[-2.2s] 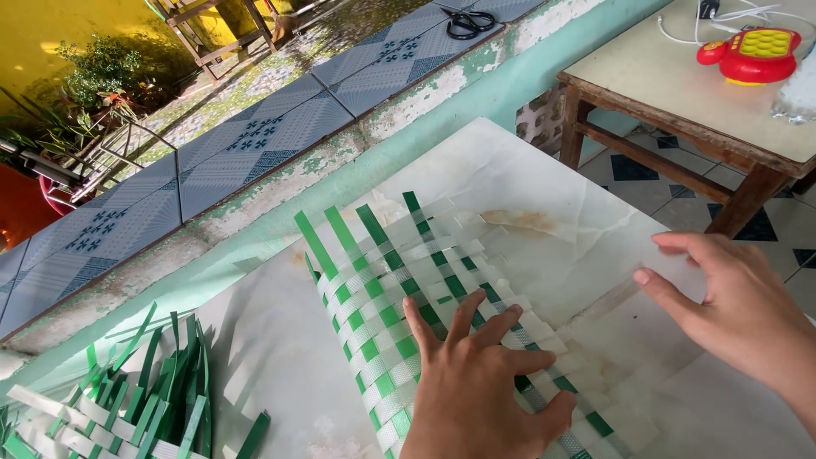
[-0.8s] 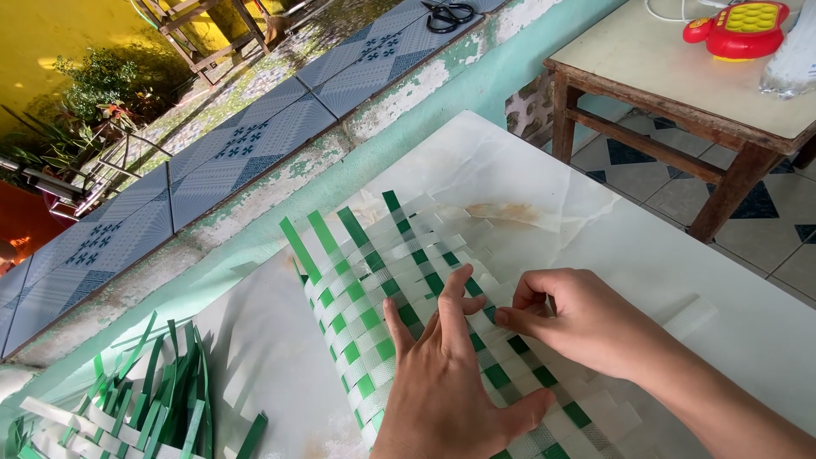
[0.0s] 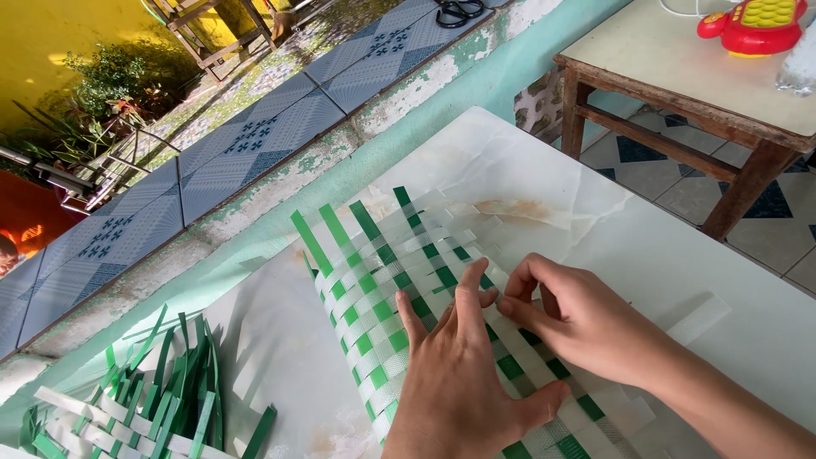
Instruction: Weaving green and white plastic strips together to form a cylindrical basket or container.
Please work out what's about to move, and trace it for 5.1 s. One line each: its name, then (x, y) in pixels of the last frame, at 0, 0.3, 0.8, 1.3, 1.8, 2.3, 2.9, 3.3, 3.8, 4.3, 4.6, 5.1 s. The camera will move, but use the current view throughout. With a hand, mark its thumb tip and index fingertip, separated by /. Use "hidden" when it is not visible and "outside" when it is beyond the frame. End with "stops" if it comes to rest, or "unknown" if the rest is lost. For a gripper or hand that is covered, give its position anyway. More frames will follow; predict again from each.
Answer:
green and white woven plastic cylinder: (445, 344) (444, 344) (444, 343) (448, 340) (450, 342) (448, 341) (453, 348) (460, 352) (454, 351) (448, 348) (452, 351) (454, 350)
left hand: (567, 389)/(487, 264) (570, 389)/(486, 264) (565, 387)/(489, 266) (521, 377)/(498, 276) (578, 386)/(502, 276) (568, 377)/(499, 266) (581, 378)/(498, 265) (535, 338)/(501, 280) (530, 348)/(500, 284) (524, 348)/(494, 283) (527, 349)/(499, 284) (529, 349)/(502, 285)
right hand: (500, 302)/(513, 313) (507, 306)/(535, 321) (533, 323)/(534, 360) (510, 367)/(491, 331) (568, 330)/(535, 284) (534, 353)/(496, 308) (670, 303)/(703, 308) (671, 300)/(717, 310) (662, 300)/(715, 285) (688, 274)/(716, 272) (720, 266)/(616, 283) (583, 375)/(606, 380)

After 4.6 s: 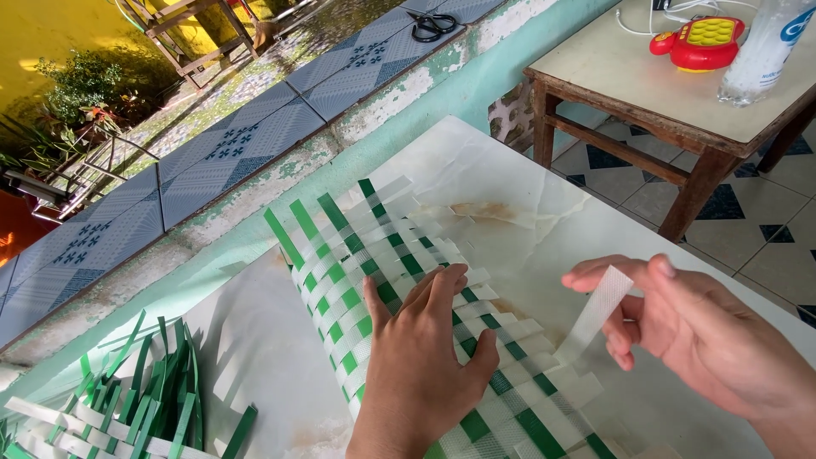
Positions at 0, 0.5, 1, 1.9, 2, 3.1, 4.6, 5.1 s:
green and white woven plastic cylinder: (423, 340) (425, 340) (425, 341) (425, 340) (424, 340) (423, 337) (431, 340) (445, 343)
right hand: (653, 257)/(570, 275) (541, 359)/(562, 362) (548, 363)/(588, 364) (547, 391)/(594, 378) (539, 396)/(583, 382) (565, 367)/(550, 375) (702, 371)/(669, 358) outside/(645, 439)

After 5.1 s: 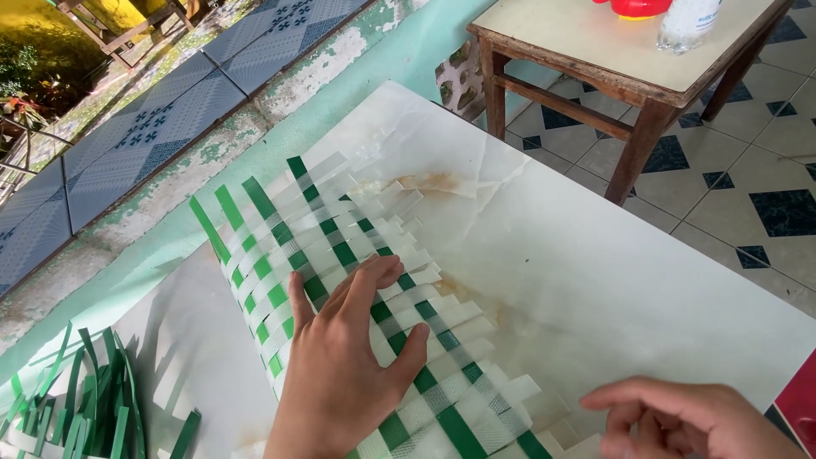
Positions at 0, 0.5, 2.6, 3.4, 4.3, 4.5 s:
green and white woven plastic cylinder: (370, 338) (372, 348) (329, 357) (299, 376) (286, 375) (279, 371)
left hand: (423, 332)/(397, 264) (414, 340)/(390, 272) (274, 365)/(260, 350) outside outside outside
right hand: (629, 442)/(587, 403) outside/(563, 433) (493, 432)/(496, 366) (467, 398)/(468, 345) (497, 356)/(480, 354) (471, 381)/(451, 363)

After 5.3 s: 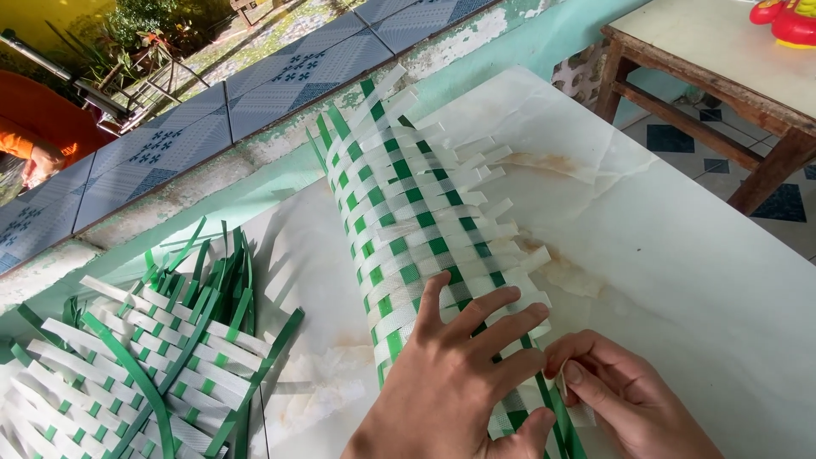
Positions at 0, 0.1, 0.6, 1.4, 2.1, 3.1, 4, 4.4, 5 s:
green and white woven plastic cylinder: (440, 265) (444, 264) (449, 267) (455, 282) (473, 271) (478, 269) stops
left hand: (560, 412)/(544, 363) (560, 412)/(536, 364) (555, 406)/(561, 315) (491, 369)/(443, 306) (521, 408)/(493, 307) (546, 382)/(493, 296) (554, 379)/(496, 292) (558, 376)/(502, 293) (555, 371)/(498, 287)
right hand: (567, 360)/(546, 371) (561, 364)/(545, 375) (543, 369)/(544, 389) (541, 366)/(539, 375) (538, 378)/(532, 387) (550, 386)/(585, 357) (571, 391)/(563, 347) (582, 376)/(561, 355) (571, 411)/(554, 338)

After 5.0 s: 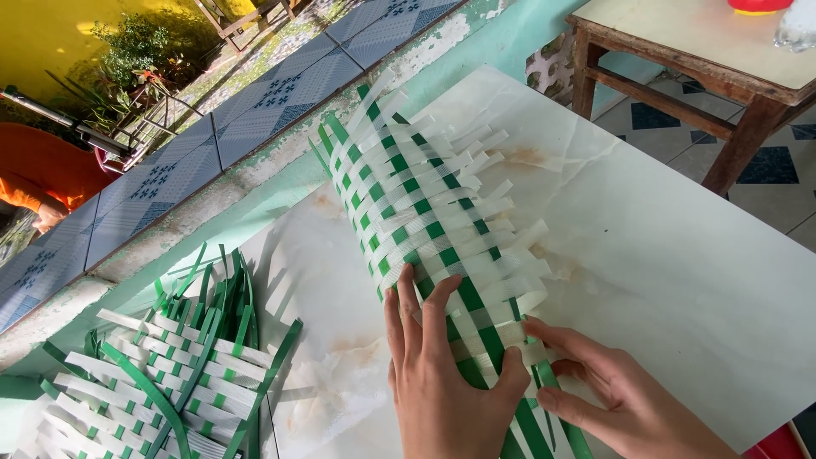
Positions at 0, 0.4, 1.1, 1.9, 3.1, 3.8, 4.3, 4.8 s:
green and white woven plastic cylinder: (446, 265) (453, 265) (456, 259) (436, 276) (420, 295) (400, 301) (377, 302) (339, 262)
left hand: (514, 350)/(458, 279) (519, 348)/(466, 284) (505, 305)/(459, 277) (429, 288)/(364, 274) (391, 333)/(343, 314) (347, 359)/(354, 333) (342, 362)/(355, 339) (304, 313)/(294, 272)
right hand: (537, 386)/(525, 322) (537, 382)/(527, 333) (542, 379)/(537, 333) (525, 369)/(528, 327) (605, 214)/(534, 277) (507, 266)/(461, 282) (460, 331)/(418, 299) (407, 265)/(387, 271)

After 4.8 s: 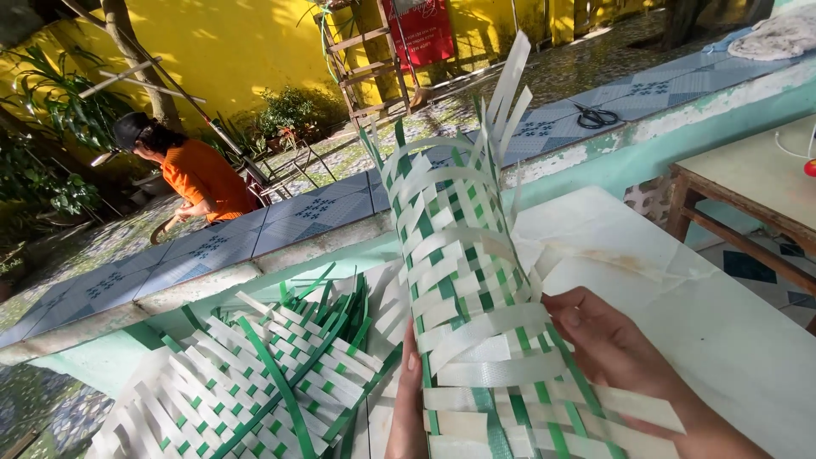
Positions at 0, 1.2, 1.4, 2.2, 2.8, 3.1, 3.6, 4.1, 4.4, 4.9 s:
green and white woven plastic cylinder: (474, 306) (436, 215) (429, 229) (473, 230) (509, 236) (459, 239) (462, 287) (465, 291) (484, 305) (515, 331)
left hand: (414, 344)/(409, 309) (399, 304)/(366, 236) (401, 317)/(361, 255) (377, 222)/(396, 221) (408, 270)/(429, 231) (415, 257)/(397, 211) (423, 275)/(394, 236) (418, 287)/(393, 252) (422, 288)/(402, 265) (433, 318)/(445, 306)
right hand: (567, 310)/(541, 314) (642, 222)/(511, 207) (598, 220)/(505, 213) (634, 171)/(543, 192) (633, 190)/(574, 221) (611, 148)/(530, 180) (558, 178)/(505, 203) (540, 211)/(499, 221) (530, 218)/(497, 222) (478, 244)/(480, 248)

